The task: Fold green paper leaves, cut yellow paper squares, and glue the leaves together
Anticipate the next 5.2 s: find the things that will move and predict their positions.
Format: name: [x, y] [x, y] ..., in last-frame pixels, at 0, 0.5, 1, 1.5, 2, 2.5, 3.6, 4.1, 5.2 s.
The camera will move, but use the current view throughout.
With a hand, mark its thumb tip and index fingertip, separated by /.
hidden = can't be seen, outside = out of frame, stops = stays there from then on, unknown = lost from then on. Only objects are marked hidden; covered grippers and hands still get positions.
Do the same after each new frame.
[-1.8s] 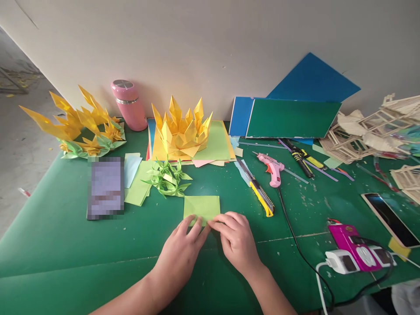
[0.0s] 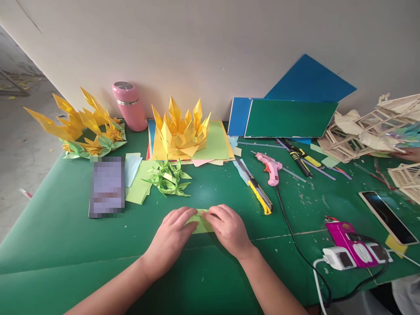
light green folded paper: [200, 220] [202, 222] [202, 223] [202, 222] [200, 221] [198, 221] [203, 222] [194, 214] [193, 209]
left hand: [194, 225]/[197, 227] [194, 227]/[200, 226] [192, 228]/[201, 227] [191, 229]/[199, 226] [190, 235]/[201, 225] [196, 251]/[203, 230] [195, 222]/[197, 227] [187, 204]/[188, 207] [198, 204]/[199, 200]
right hand: [208, 215]/[200, 215] [209, 221]/[200, 219] [212, 224]/[201, 220] [212, 224]/[200, 220] [213, 223]/[199, 220] [210, 222]/[193, 213] [212, 217]/[209, 214] [200, 229]/[191, 228] [196, 222]/[191, 222]

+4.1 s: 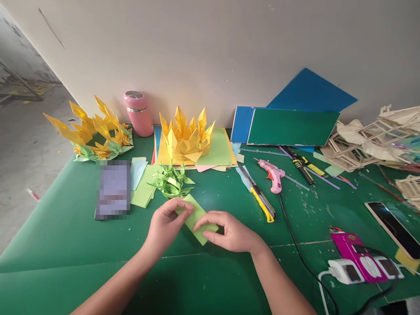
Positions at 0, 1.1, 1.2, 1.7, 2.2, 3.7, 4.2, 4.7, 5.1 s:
light green folded paper: [198, 219] [197, 213] [198, 211] [201, 211] [206, 210] [209, 216] [208, 211] [209, 215] [210, 218]
left hand: [191, 208]/[193, 211] [202, 209]/[202, 205] [202, 210]/[203, 205] [205, 214]/[207, 206] [206, 221]/[214, 210] [208, 215]/[204, 211] [202, 214]/[202, 217] [206, 223]/[214, 224] [211, 224]/[216, 231]
right hand: [204, 234]/[195, 233] [200, 227]/[195, 227] [201, 225]/[199, 222] [206, 214]/[211, 223] [209, 208]/[219, 220] [212, 210]/[213, 211] [215, 209]/[215, 203] [218, 215]/[212, 208] [216, 215]/[214, 212]

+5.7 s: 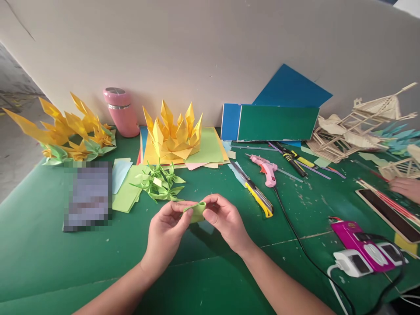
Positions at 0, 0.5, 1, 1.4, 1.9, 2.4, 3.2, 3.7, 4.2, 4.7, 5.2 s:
light green folded paper: [196, 213] [198, 218] [191, 221] [191, 228] [196, 209] [201, 203] [207, 201] [206, 198] [208, 201] [204, 200] [200, 199]
left hand: [194, 209]/[191, 214] [198, 210]/[193, 216] [192, 205]/[186, 212] [199, 212]/[192, 217] [205, 218]/[191, 204] [202, 215]/[186, 204] [202, 217]/[190, 217] [198, 213]/[190, 210] [199, 215]/[194, 206] [202, 213]/[190, 215] [195, 211]/[184, 208]
right hand: [204, 209]/[203, 207] [207, 206]/[212, 214] [198, 214]/[206, 218] [197, 220]/[210, 233] [205, 210]/[215, 223] [210, 205]/[216, 220] [216, 204]/[217, 218] [203, 209]/[204, 208] [206, 208]/[205, 208] [202, 208]/[205, 212] [209, 204]/[216, 197]

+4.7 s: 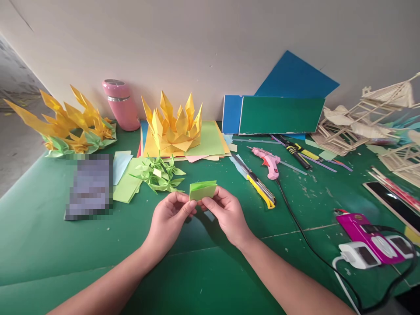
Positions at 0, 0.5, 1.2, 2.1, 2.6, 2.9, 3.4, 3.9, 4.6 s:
light green folded paper: [203, 190] [199, 189] [196, 207] [195, 208] [194, 208] [194, 207] [195, 208] stops
left hand: [200, 202]/[189, 204] [194, 200]/[182, 198] [189, 212]/[195, 216] [187, 213]/[185, 215] [184, 213]/[184, 218] [184, 213]/[184, 217] [188, 215]/[190, 223] [188, 211]/[188, 217] [186, 211]/[187, 217]
right hand: [201, 198]/[204, 202] [208, 194]/[215, 186] [206, 207]/[200, 216] [199, 214]/[196, 218] [200, 217]/[201, 218] [201, 217]/[201, 219] [202, 215]/[199, 221] [203, 210]/[202, 210] [204, 210]/[205, 213]

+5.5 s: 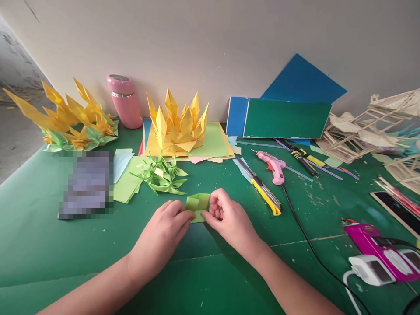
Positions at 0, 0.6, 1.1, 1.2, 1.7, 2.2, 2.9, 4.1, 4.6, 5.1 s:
light green folded paper: [198, 207] [197, 208] [197, 209] [197, 209] [202, 212] [203, 220] [198, 221] [197, 215] stops
left hand: [187, 216]/[194, 221] [180, 229]/[199, 225] [181, 227]/[197, 226] [182, 227]/[196, 226] [184, 228]/[202, 229] [203, 240]/[200, 227] [183, 230]/[201, 226] [188, 219]/[194, 220] [191, 220]/[197, 226] [192, 221]/[201, 224]
right hand: [206, 212]/[213, 208] [204, 211]/[215, 212] [206, 216]/[213, 214] [207, 216]/[214, 213] [208, 216]/[208, 195] [213, 220]/[201, 212] [204, 228]/[204, 234] [201, 218]/[203, 214] stops

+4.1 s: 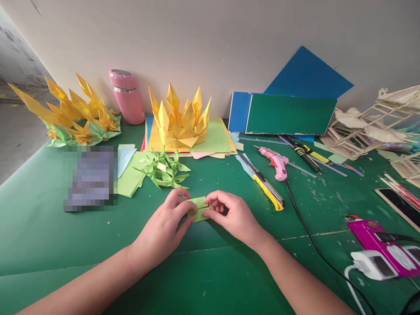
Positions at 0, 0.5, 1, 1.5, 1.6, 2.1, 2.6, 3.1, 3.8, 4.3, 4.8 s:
left hand: [190, 213]/[196, 214] [193, 213]/[199, 220] [194, 215]/[203, 217] [196, 216]/[204, 219] [196, 217]/[205, 219] [195, 217]/[204, 219] [196, 217]/[203, 219] [196, 218]/[196, 227] [197, 221]/[195, 218] [199, 221]/[197, 197] [197, 222]/[201, 203]
right hand: [203, 212]/[205, 208] [206, 209]/[207, 208] [206, 212]/[207, 206] [207, 208]/[209, 209] [207, 208]/[209, 208] [206, 213]/[208, 211] [213, 209]/[213, 204] [211, 213]/[204, 203] [210, 215]/[203, 198] [209, 213]/[201, 196] [214, 212]/[209, 222]

